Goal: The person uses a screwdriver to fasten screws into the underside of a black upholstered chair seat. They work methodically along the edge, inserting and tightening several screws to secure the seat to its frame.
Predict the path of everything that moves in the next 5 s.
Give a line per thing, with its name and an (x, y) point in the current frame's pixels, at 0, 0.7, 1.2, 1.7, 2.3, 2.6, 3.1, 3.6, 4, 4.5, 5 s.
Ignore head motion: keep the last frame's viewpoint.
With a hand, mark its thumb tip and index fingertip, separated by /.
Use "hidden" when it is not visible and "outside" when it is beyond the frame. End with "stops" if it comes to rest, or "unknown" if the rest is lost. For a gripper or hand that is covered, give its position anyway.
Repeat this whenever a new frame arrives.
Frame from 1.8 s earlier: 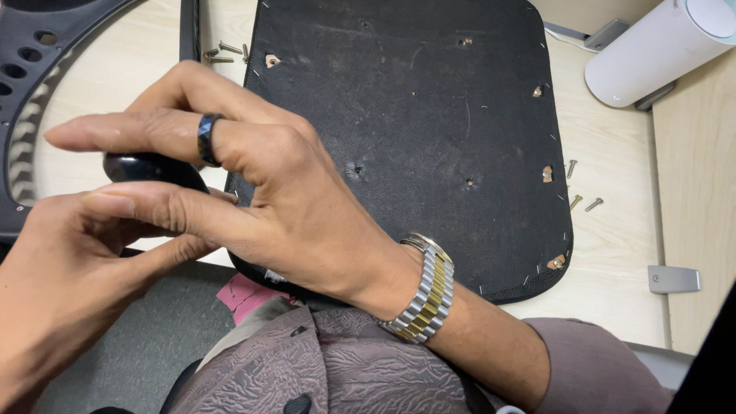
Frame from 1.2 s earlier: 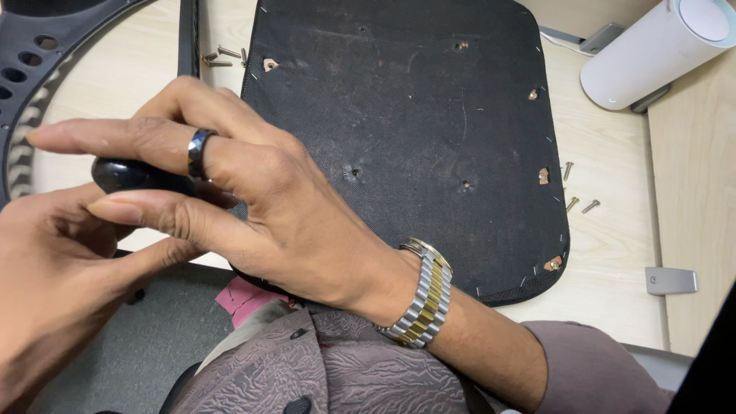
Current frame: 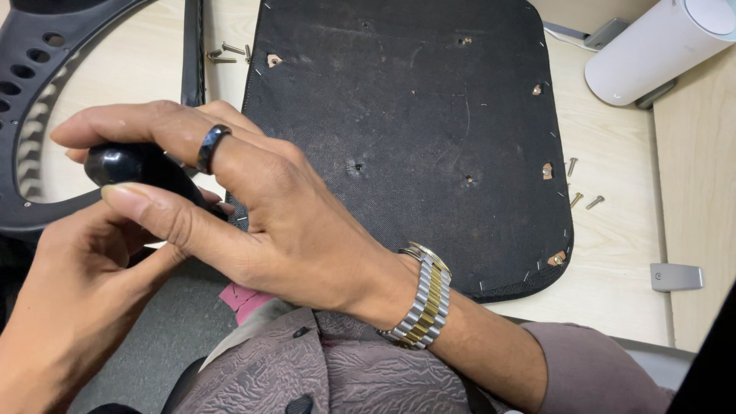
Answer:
black-handled screwdriver: (144, 173) (163, 184) (158, 183) (158, 176) (150, 181) (152, 183) (154, 177) (156, 181) (161, 173) (165, 185) hidden
left hand: (190, 237)/(188, 224) (193, 225)/(196, 198) (182, 223)/(189, 202) (195, 225)/(202, 187) (186, 230)/(198, 182) (183, 224)/(200, 189) (179, 225)/(186, 173) (211, 242)/(215, 221) (231, 245)/(235, 211) (224, 257)/(204, 233) (239, 254)/(218, 239)
right hand: (134, 217)/(114, 158) (137, 200)/(117, 141) (95, 232)/(67, 162) (107, 225)/(78, 153) (117, 229)/(81, 161) (117, 221)/(87, 156) (116, 221)/(85, 154) (168, 204)/(143, 147) (179, 217)/(149, 159) (188, 237)/(162, 182) unknown

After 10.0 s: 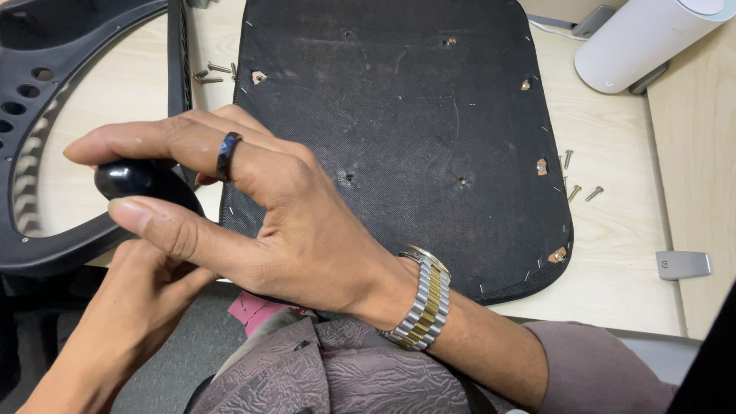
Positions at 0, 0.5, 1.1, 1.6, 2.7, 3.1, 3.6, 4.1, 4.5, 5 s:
left hand: (221, 260)/(210, 253) (227, 269)/(209, 257) (227, 271)/(211, 270) (245, 269)/(232, 267) (230, 264)/(213, 253) (238, 269)/(224, 259) (238, 269)/(223, 259) (238, 267)/(223, 256) (237, 263)/(214, 249) (231, 266)/(213, 251)

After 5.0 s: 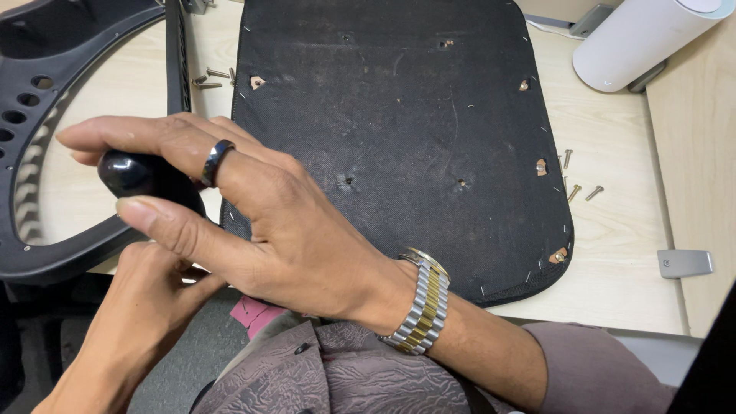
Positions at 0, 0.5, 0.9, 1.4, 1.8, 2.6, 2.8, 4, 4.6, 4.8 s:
black-handled screwdriver: hidden hidden hidden hidden hidden (199, 178) (193, 174) (164, 163) (178, 178) (185, 180)
left hand: (232, 268)/(214, 253) (236, 269)/(226, 260) (239, 266)/(211, 251) (237, 264)/(217, 247) (241, 269)/(218, 250) (234, 272)/(209, 274) (242, 263)/(219, 262) stops

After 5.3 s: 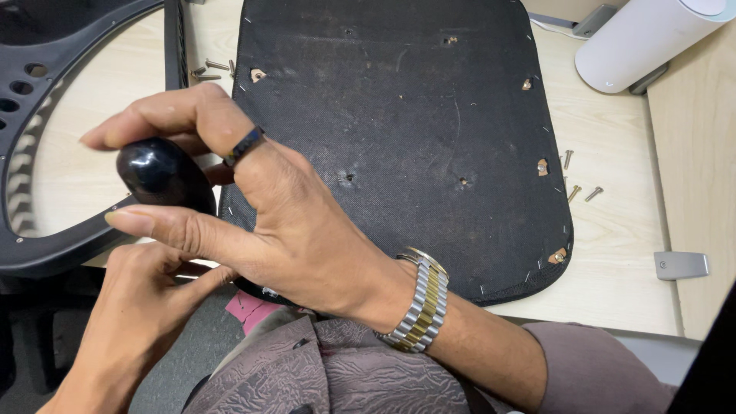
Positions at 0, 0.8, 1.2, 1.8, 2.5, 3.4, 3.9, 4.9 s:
black-handled screwdriver: (167, 178) (180, 173) (186, 182) (183, 182) (177, 180) (158, 195) (172, 186) (175, 182)
left hand: (229, 269)/(213, 263) (231, 256)/(213, 252) (219, 272)/(201, 265) (222, 263)/(205, 254) (232, 265)/(213, 259) (230, 261)/(207, 235) (227, 258)/(207, 252) (230, 256)/(200, 242)
right hand: (141, 216)/(143, 141) (166, 223)/(163, 150) (184, 231)/(180, 161) (180, 232)/(162, 177) (180, 238)/(157, 170) (171, 258)/(144, 174) (169, 247)/(148, 161) (162, 244)/(151, 166)

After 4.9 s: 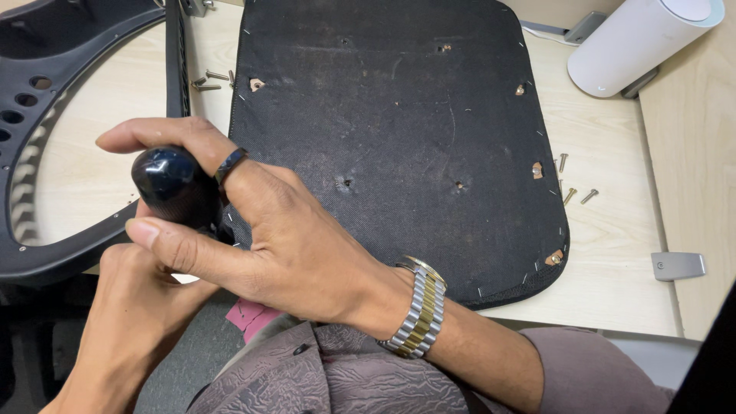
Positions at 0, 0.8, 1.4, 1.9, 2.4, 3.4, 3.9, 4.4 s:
left hand: (229, 261)/(200, 248) (234, 278)/(214, 254) (230, 273)/(214, 270) (230, 268)/(207, 257) (222, 268)/(195, 256) (220, 271)/(197, 255) (223, 263)/(192, 252) (218, 268)/(196, 258)
right hand: (164, 248)/(154, 173) (159, 242)/(158, 170) (185, 239)/(165, 176) (171, 249)/(161, 198) (165, 250)/(159, 200) (147, 249)/(158, 193) (138, 249)/(160, 199) (135, 249)/(158, 197)

